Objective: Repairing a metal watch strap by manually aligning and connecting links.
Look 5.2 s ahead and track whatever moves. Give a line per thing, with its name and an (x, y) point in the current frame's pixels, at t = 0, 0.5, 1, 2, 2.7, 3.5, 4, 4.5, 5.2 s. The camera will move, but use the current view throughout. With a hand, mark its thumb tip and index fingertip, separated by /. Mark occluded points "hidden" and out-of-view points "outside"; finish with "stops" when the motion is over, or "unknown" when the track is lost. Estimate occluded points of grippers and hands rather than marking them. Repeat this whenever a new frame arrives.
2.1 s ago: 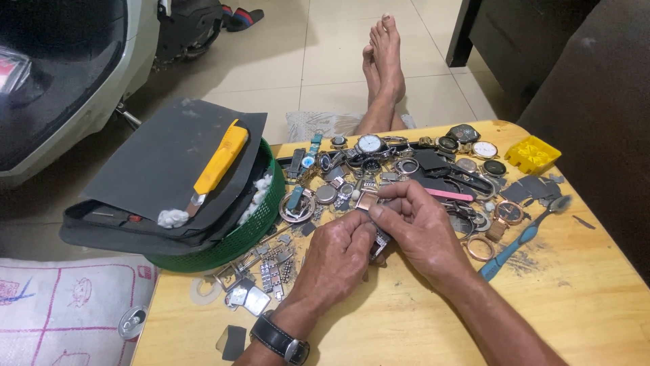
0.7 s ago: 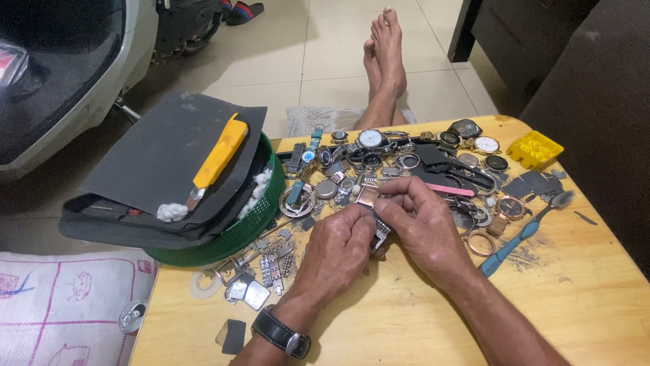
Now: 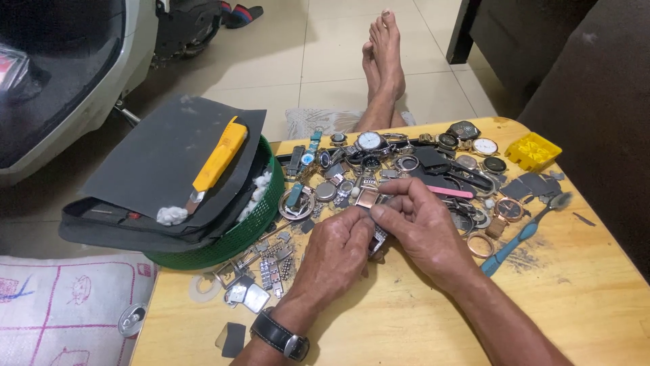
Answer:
right hand: (378, 213)/(378, 189) (380, 201)/(383, 194) (380, 206)/(380, 190) (378, 212)/(378, 190) (379, 211)/(383, 191) (372, 204)/(376, 200) (378, 204)/(378, 191) (379, 212)/(372, 200) (376, 217)/(369, 200)

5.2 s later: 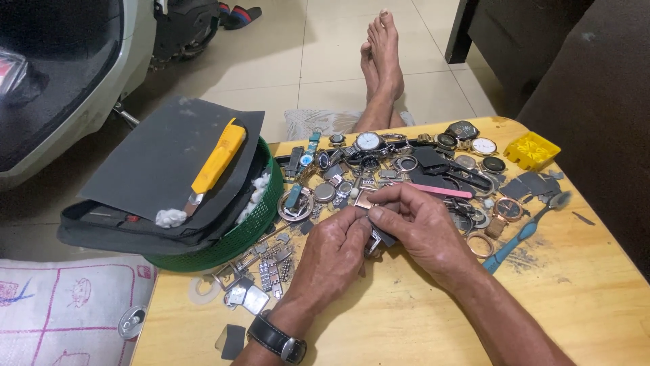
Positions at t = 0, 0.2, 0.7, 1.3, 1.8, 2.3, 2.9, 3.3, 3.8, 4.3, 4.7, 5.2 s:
right hand: (375, 217)/(368, 200) (374, 208)/(371, 196) (375, 213)/(372, 195) (376, 210)/(374, 194) (373, 206)/(374, 198) (377, 204)/(375, 194) (377, 216)/(374, 191) (375, 211)/(371, 198) (377, 207)/(376, 193) (376, 203)/(374, 201) (376, 216)/(367, 194) (379, 209)/(369, 200)

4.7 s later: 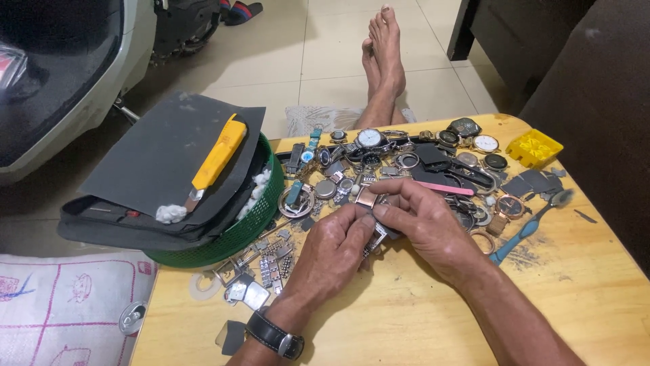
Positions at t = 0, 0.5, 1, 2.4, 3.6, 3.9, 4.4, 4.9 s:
small dark gray sandpaper piece: (391, 231) (386, 225) (390, 229) (389, 231) (389, 231) (389, 230) (388, 223) (387, 217)
right hand: (377, 213)/(368, 192) (380, 207)/(369, 197) (379, 208)/(375, 192) (379, 209)/(379, 186) (379, 211)/(378, 190) (381, 212)/(378, 188) (383, 205)/(382, 187) (383, 199)/(384, 190)

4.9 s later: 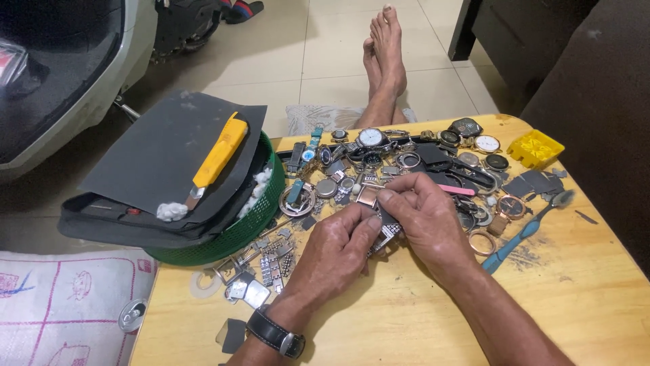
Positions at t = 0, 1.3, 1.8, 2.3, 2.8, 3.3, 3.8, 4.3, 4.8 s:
small dark gray sandpaper piece: (388, 217) (387, 227) (390, 230) (391, 232) (386, 213) (386, 230) (383, 228) (384, 217) (386, 226)
left hand: (378, 224)/(382, 234) (372, 221)/(378, 233) (367, 216)/(374, 226) (368, 215)/(373, 224) (370, 215)/(374, 226) (366, 212)/(372, 224) (367, 214)/(372, 225) (369, 215)/(377, 228) (367, 212)/(373, 224)
right hand: (384, 199)/(385, 190) (381, 207)/(381, 188) (382, 211)/(381, 186) (383, 214)/(385, 181) (386, 196)/(388, 184) (382, 211)/(381, 182) (379, 210)/(382, 182) (386, 201)/(388, 188) (384, 209)/(385, 181)

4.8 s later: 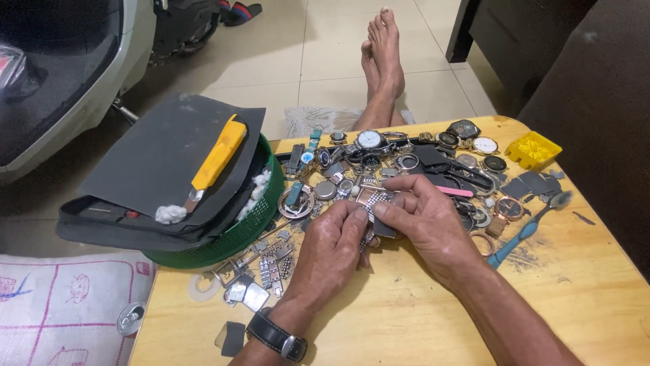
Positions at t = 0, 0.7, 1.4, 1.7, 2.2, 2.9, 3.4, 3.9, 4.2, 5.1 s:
small dark gray sandpaper piece: (385, 228) (383, 216) (383, 229) (369, 222) (371, 214) (368, 217) (386, 215) hidden hidden (381, 209)
left hand: (365, 214)/(372, 226) (367, 216)/(375, 228) (361, 212)/(373, 227) (361, 206)/(370, 221) (361, 211)/(371, 221) (355, 205)/(371, 210) (361, 214)/(376, 218) (366, 214)/(381, 223) (375, 223)/(384, 232) (376, 228)/(384, 238)
right hand: (382, 211)/(384, 184) (387, 199)/(388, 187) (369, 210)/(376, 196) (374, 214)/(377, 209) (376, 207)/(380, 206) (370, 208)/(383, 191) (383, 199)/(393, 188) (378, 200)/(394, 183) (378, 209)/(387, 184) (383, 203)/(386, 188)

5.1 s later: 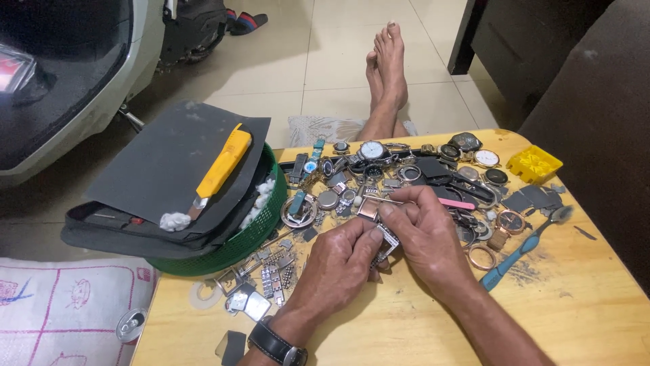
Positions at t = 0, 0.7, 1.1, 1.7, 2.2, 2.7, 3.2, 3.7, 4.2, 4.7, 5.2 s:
small dark gray sandpaper piece: (384, 218) (380, 223) (388, 241) (387, 234) (387, 224) (385, 223) (392, 223) (394, 221) (389, 233) (389, 229) (388, 239)
left hand: (379, 237)/(386, 247) (371, 227)/(378, 239) (370, 229)/(379, 239) (376, 230)/(384, 245) (380, 235)/(385, 252) (377, 232)/(383, 246) (371, 227)/(379, 238) (369, 226)/(378, 236) (374, 229)/(382, 237) (373, 235)/(381, 242) (364, 228)/(381, 239)
right hand: (386, 212)/(389, 197) (386, 215)/(394, 191) (382, 225)/(386, 198) (379, 218)/(381, 199) (384, 210)/(388, 198) (383, 213)/(379, 200) (391, 211)/(394, 195) (393, 204)/(395, 192) (385, 214)/(389, 192) (373, 210)/(381, 193) (372, 219)/(381, 196)

